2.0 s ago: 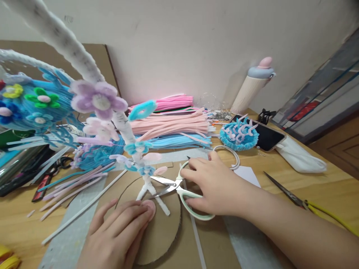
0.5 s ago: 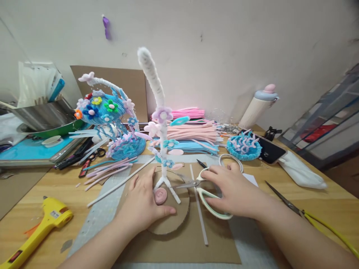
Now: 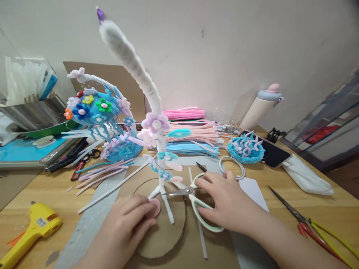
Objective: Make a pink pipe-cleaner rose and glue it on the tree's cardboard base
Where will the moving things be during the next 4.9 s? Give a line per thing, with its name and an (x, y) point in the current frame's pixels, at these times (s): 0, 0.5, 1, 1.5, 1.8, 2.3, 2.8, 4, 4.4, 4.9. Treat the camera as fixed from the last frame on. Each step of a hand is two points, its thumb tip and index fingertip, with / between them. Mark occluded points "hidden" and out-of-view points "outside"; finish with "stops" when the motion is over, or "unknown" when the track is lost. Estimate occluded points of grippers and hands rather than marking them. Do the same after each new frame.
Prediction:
white-handled scissors: (192, 194) (190, 194) (188, 195) (188, 195) (189, 195) (190, 194) (188, 197) (189, 250) (176, 252) (177, 251)
pink pipe-cleaner rose: (154, 208) (158, 204) (159, 204) (160, 204) (162, 204) (161, 204) (160, 206) (154, 210) stops
left hand: (152, 216)/(158, 206) (154, 219)/(164, 206) (156, 218)/(165, 205) (157, 218)/(165, 205) (159, 218)/(167, 204) (159, 219)/(166, 205) (156, 216)/(165, 207) (142, 215)/(163, 217) stops
right hand: (201, 204)/(202, 195) (196, 206)/(198, 197) (195, 207)/(196, 197) (194, 208)/(197, 200) (193, 208)/(198, 201) (194, 207)/(197, 199) (194, 209)/(197, 201) (202, 267)/(200, 248) outside/(187, 251) outside/(189, 249)

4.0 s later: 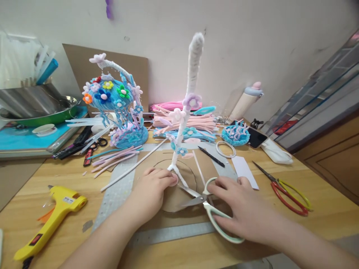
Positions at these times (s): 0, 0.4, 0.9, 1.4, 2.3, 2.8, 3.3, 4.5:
white-handled scissors: (205, 200) (196, 203) (196, 203) (196, 203) (214, 197) (204, 160) stops
left hand: (164, 183)/(181, 183) (163, 183)/(181, 184) (164, 183)/(181, 184) (164, 183)/(180, 184) (162, 185)/(181, 184) (163, 185)/(181, 182) (176, 183)/(180, 182) (159, 182)/(170, 179)
right hand: (215, 209)/(212, 199) (205, 216)/(203, 202) (204, 216)/(203, 202) (205, 219)/(201, 199) (223, 207)/(215, 192) (211, 164)/(212, 163) (184, 187)/(177, 182) (181, 189)/(170, 179)

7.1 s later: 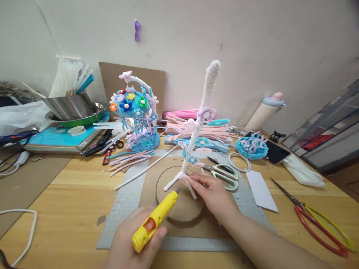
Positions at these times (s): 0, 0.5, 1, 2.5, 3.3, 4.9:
pink pipe-cleaner rose: (186, 181) (187, 187) (187, 189) stops
yellow hot glue gun: (154, 221) (160, 224) (160, 223) (160, 225) hidden (165, 228)
left hand: (164, 224)/(161, 232) (167, 227)/(161, 238) (165, 224)/(157, 242) (163, 224)/(157, 242) unknown
right hand: (188, 179)/(183, 180) (193, 185)/(187, 186) (193, 186)/(186, 189) (194, 186)/(187, 187) (193, 187)/(186, 188) (192, 186)/(186, 189)

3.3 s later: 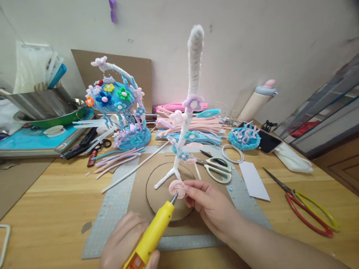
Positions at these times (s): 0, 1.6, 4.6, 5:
pink pipe-cleaner rose: (177, 189) (177, 191) (171, 185) (171, 185)
yellow hot glue gun: hidden (150, 237) hidden (111, 232)
right hand: (182, 186)/(176, 187) (181, 187)/(175, 190) (182, 204)/(167, 187) (181, 204)/(167, 186)

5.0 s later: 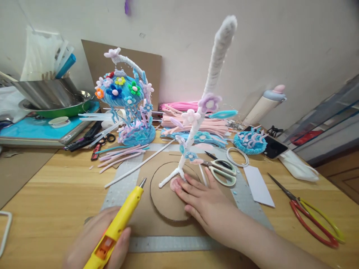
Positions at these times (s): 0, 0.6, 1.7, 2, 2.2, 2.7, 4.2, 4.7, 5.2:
yellow hot glue gun: (117, 228) (113, 204) (110, 209) stops
left hand: (122, 228)/(124, 219) (113, 212)/(106, 190) (179, 204)/(188, 182) stops
right hand: (186, 204)/(172, 185) (192, 188)/(183, 184) (191, 192)/(183, 186) (194, 185)/(183, 183) (195, 189)/(184, 180) (192, 188)/(182, 185) (204, 206)/(182, 182) (205, 206)/(189, 190) (221, 207)/(209, 207)

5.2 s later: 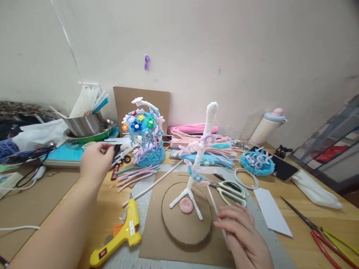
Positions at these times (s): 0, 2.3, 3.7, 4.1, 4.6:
yellow hot glue gun: (128, 228) (128, 228) (141, 218) (141, 221) (135, 202)
long translucent glue stick: hidden (198, 263) (174, 252) outside outside
left hand: (120, 153)/(116, 150) (151, 251)/(150, 242) (137, 252)/(128, 248) (137, 256)/(130, 253) (133, 228)/(124, 215)
right hand: (230, 229)/(218, 228) (212, 234)/(201, 248) (175, 267)/outside (166, 264)/(168, 262) (156, 242)/(154, 244)

